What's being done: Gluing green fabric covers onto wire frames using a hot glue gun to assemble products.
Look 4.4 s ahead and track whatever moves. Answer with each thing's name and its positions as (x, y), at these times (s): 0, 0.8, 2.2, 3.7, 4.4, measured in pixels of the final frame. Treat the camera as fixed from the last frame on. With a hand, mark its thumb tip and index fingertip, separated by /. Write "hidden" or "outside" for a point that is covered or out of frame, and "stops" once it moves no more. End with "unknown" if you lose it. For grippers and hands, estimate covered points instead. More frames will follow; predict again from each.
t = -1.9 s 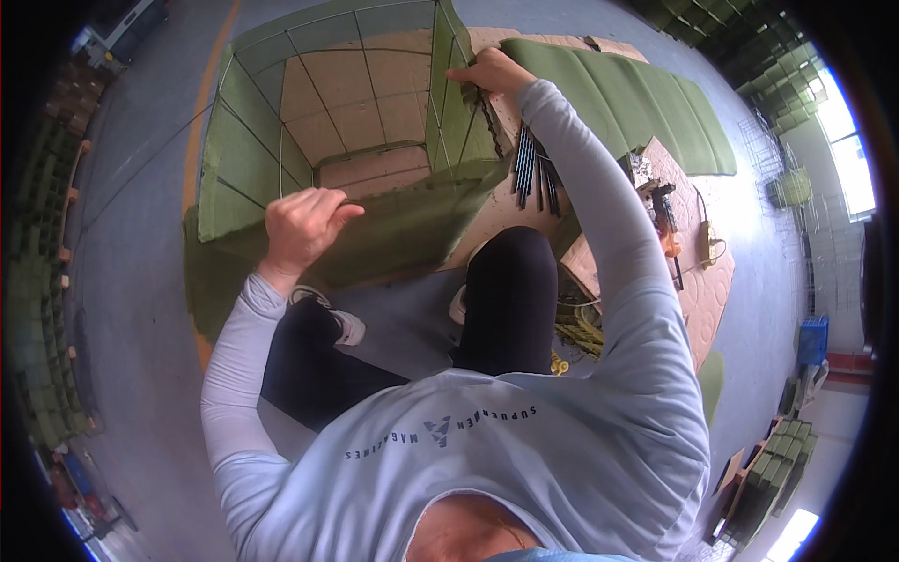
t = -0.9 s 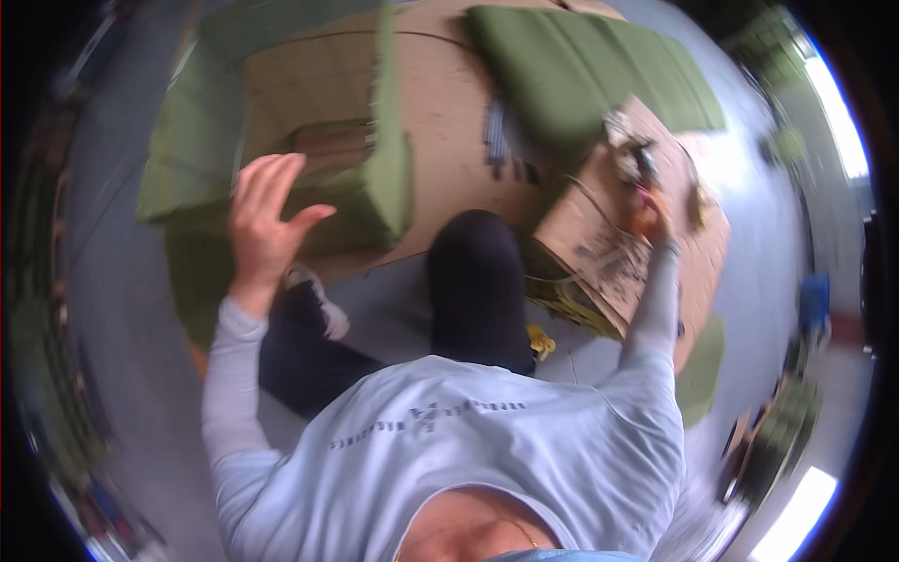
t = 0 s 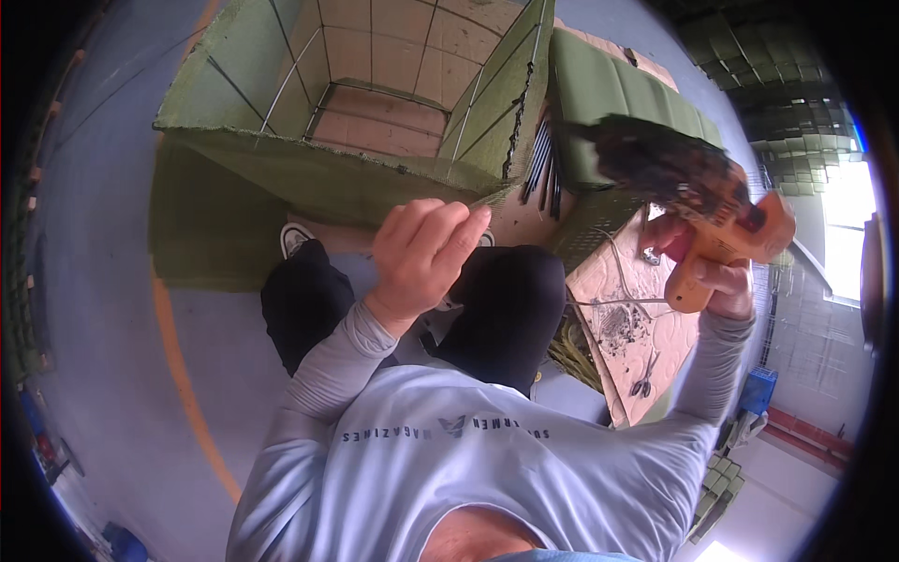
wire frame with green fabric cover: (372, 112) (350, 129) (363, 105) (376, 86) (399, 78)
orange hot glue gun: (702, 197) (609, 174) (628, 189) (701, 253) (723, 236)
left hand: (465, 223)/(487, 211) (487, 237)/(494, 215) (454, 219)/(465, 208) (450, 168)/(440, 169) (448, 171)/(437, 173)
right hand: (697, 270)/(676, 205) (647, 256)/(637, 219) (626, 240)/(606, 214) (693, 280)/(676, 244) (701, 246)/(681, 223)

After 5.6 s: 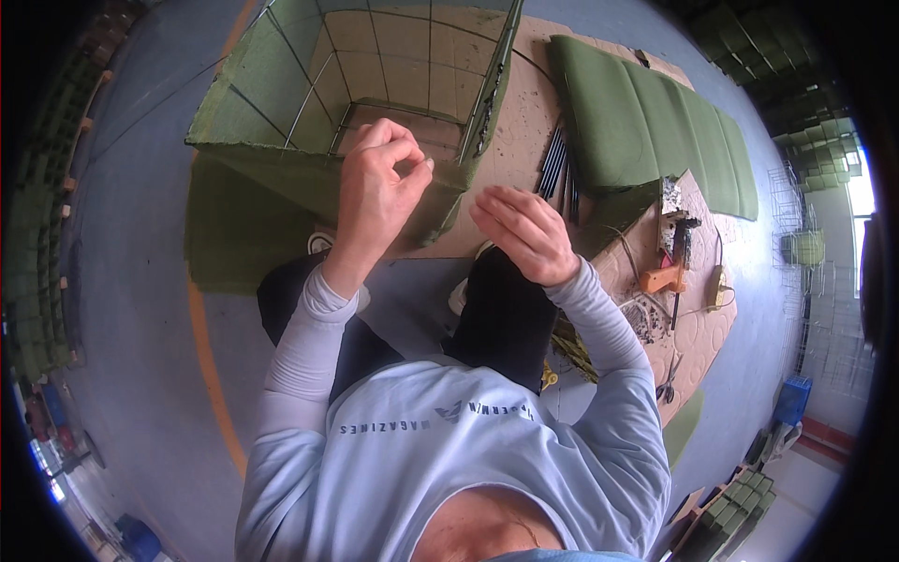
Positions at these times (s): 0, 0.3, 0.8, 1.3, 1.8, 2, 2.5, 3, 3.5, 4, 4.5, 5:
wire frame with green fabric cover: (372, 112) (365, 111) (357, 114) (359, 121) (351, 118) (343, 112) (355, 103) (384, 127) (384, 108) (393, 107) stops
left hand: (425, 161)/(415, 164) (427, 164)/(418, 168) (434, 189)/(432, 175) (445, 166)/(446, 160) (428, 183)/(424, 170) (397, 140)/(400, 133) (403, 173)/(400, 162) (396, 204)/(358, 206) (337, 138)/(341, 124) (377, 175)/(376, 164) (383, 166)/(378, 162) (372, 134)/(370, 134)
right hand: (500, 234)/(482, 205) (472, 207)/(461, 181) (475, 203)/(466, 188) (468, 197)/(467, 162) (462, 189)/(466, 184) (451, 185)/(458, 174) (424, 177)/(431, 175) (525, 17)/(536, 13) (531, 64)/(533, 46) (437, 138)/(435, 127) (434, 127)/(436, 117) (411, 180)/(397, 160)

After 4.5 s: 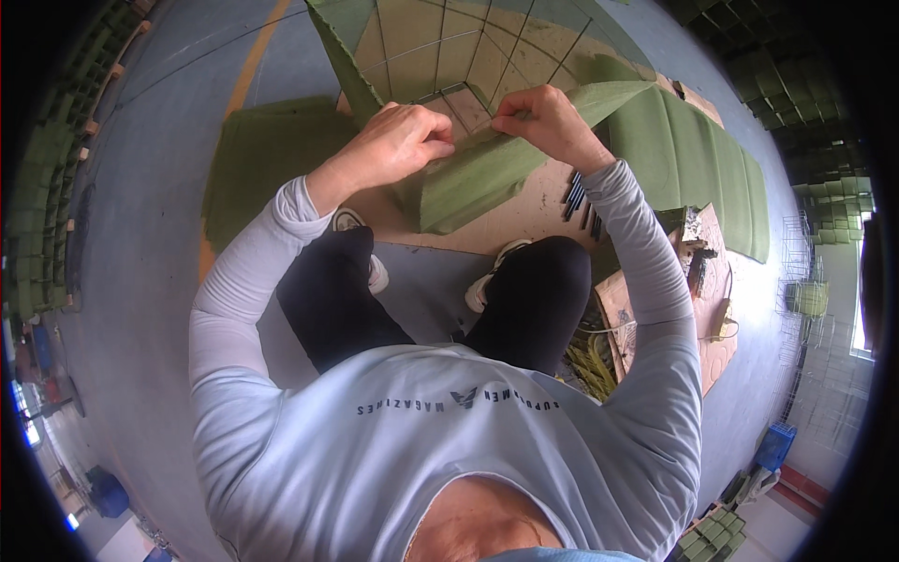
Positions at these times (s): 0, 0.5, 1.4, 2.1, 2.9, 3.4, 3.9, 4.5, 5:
wire frame with green fabric cover: (471, 98) (471, 97) (473, 104) (463, 85) (471, 85) (471, 78) (476, 92) (463, 91) (463, 89)
left hand: (445, 149)/(439, 144) (441, 116)/(436, 116) (436, 157)/(434, 152) (402, 155)/(398, 155) (466, 141)/(461, 138) (489, 139)/(494, 121) (481, 110)/(482, 103) (470, 135)/(466, 131) (470, 139)/(468, 120)
right hand: (496, 122)/(498, 114) (471, 166)/(462, 145) (465, 138)/(458, 133) (438, 151)/(437, 145) (488, 143)/(485, 130) (525, 112)/(520, 95) (509, 126)/(502, 121) (483, 134)/(478, 127) (487, 141)/(476, 121)

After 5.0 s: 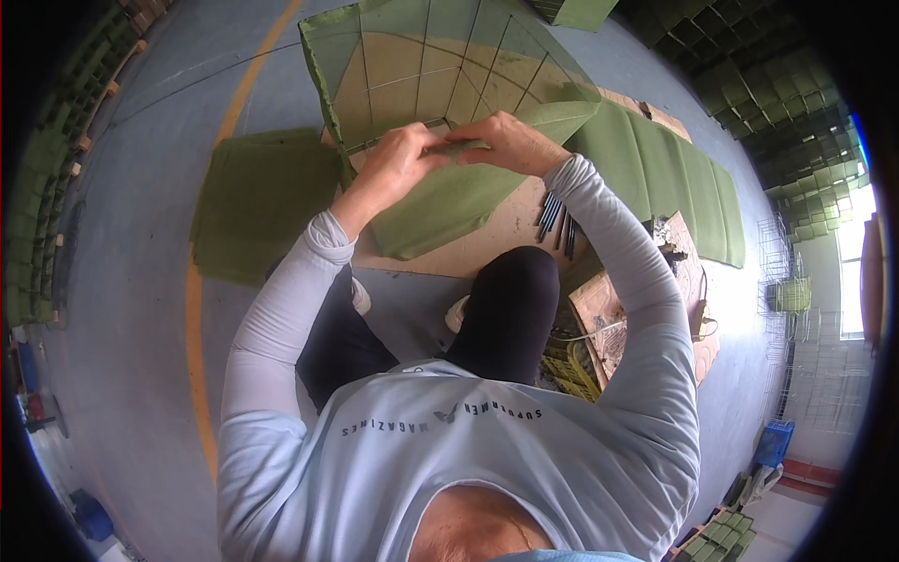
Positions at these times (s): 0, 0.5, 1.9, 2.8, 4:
wire frame with green fabric cover: (438, 112) (442, 111) (441, 124) (435, 110) (433, 94)
left hand: (444, 156)/(443, 140) (450, 155)/(452, 137) (425, 116)/(423, 115) (403, 166)/(401, 160) (331, 53)/(301, 43)
right hand: (460, 158)/(450, 142) (494, 141)/(481, 124) (450, 116)/(446, 119) (418, 164)/(428, 158) (399, 173)/(440, 175)

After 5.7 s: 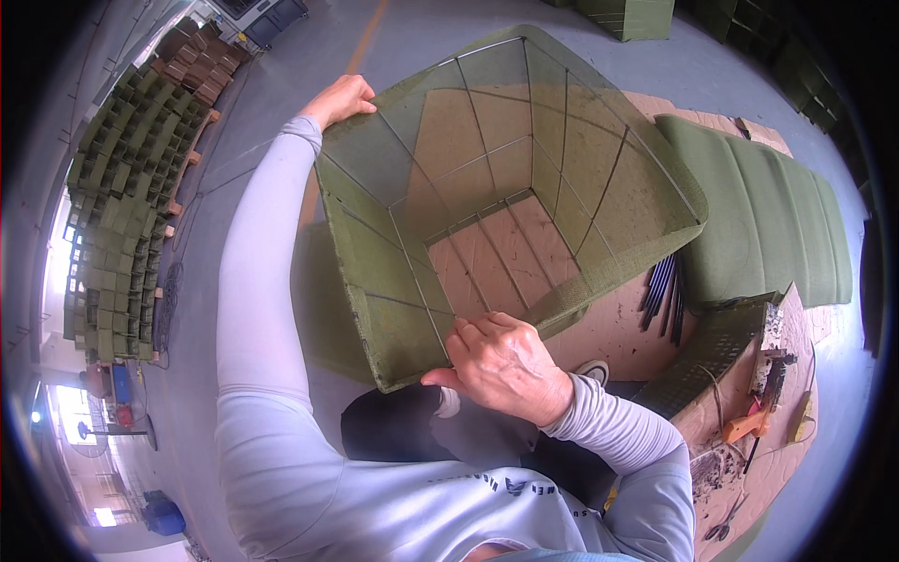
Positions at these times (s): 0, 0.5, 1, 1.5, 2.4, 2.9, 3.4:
wire frame with green fabric cover: (499, 211) (505, 206) (505, 207) (502, 216) (508, 189) (536, 224) (603, 209)
left hand: (375, 111)/(372, 102) (385, 108)/(380, 90) (380, 105)/(379, 89) (343, 111)/(324, 102) (349, 153)/(360, 117) (387, 77)/(377, 48) (498, 45)/(483, 40)
right hand: (435, 380)/(476, 354) (434, 378)/(475, 351) (433, 376)/(476, 353) (418, 394)/(492, 368) (645, 128)/(656, 135) (646, 299)/(637, 294) (686, 293)/(678, 297)

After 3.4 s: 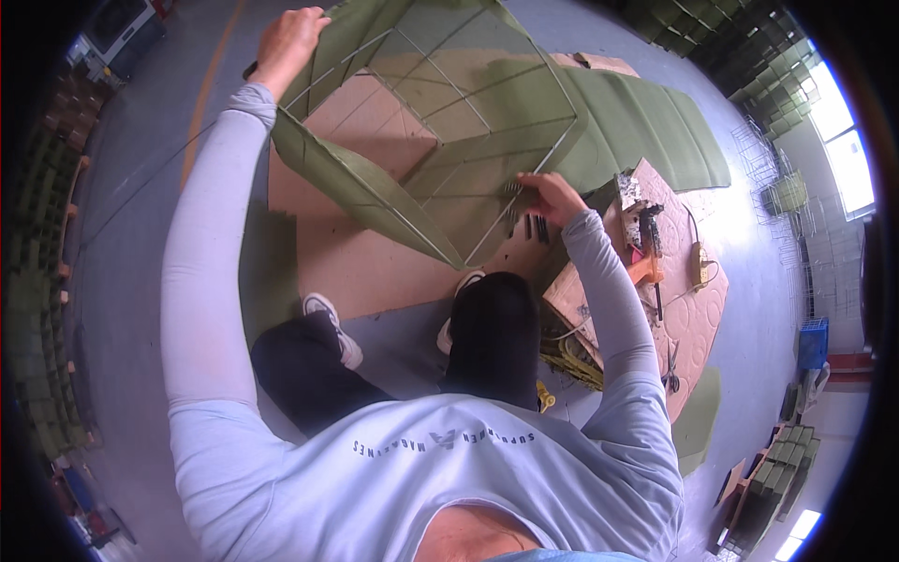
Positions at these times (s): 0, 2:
wire frame with green fabric cover: (421, 119) (388, 157)
orange hot glue gun: (648, 256) (677, 264)
left hand: (326, 20)/(316, 19) (280, 21)/(278, 30)
right hand: (520, 173)/(515, 179) (658, 278)/(661, 261)

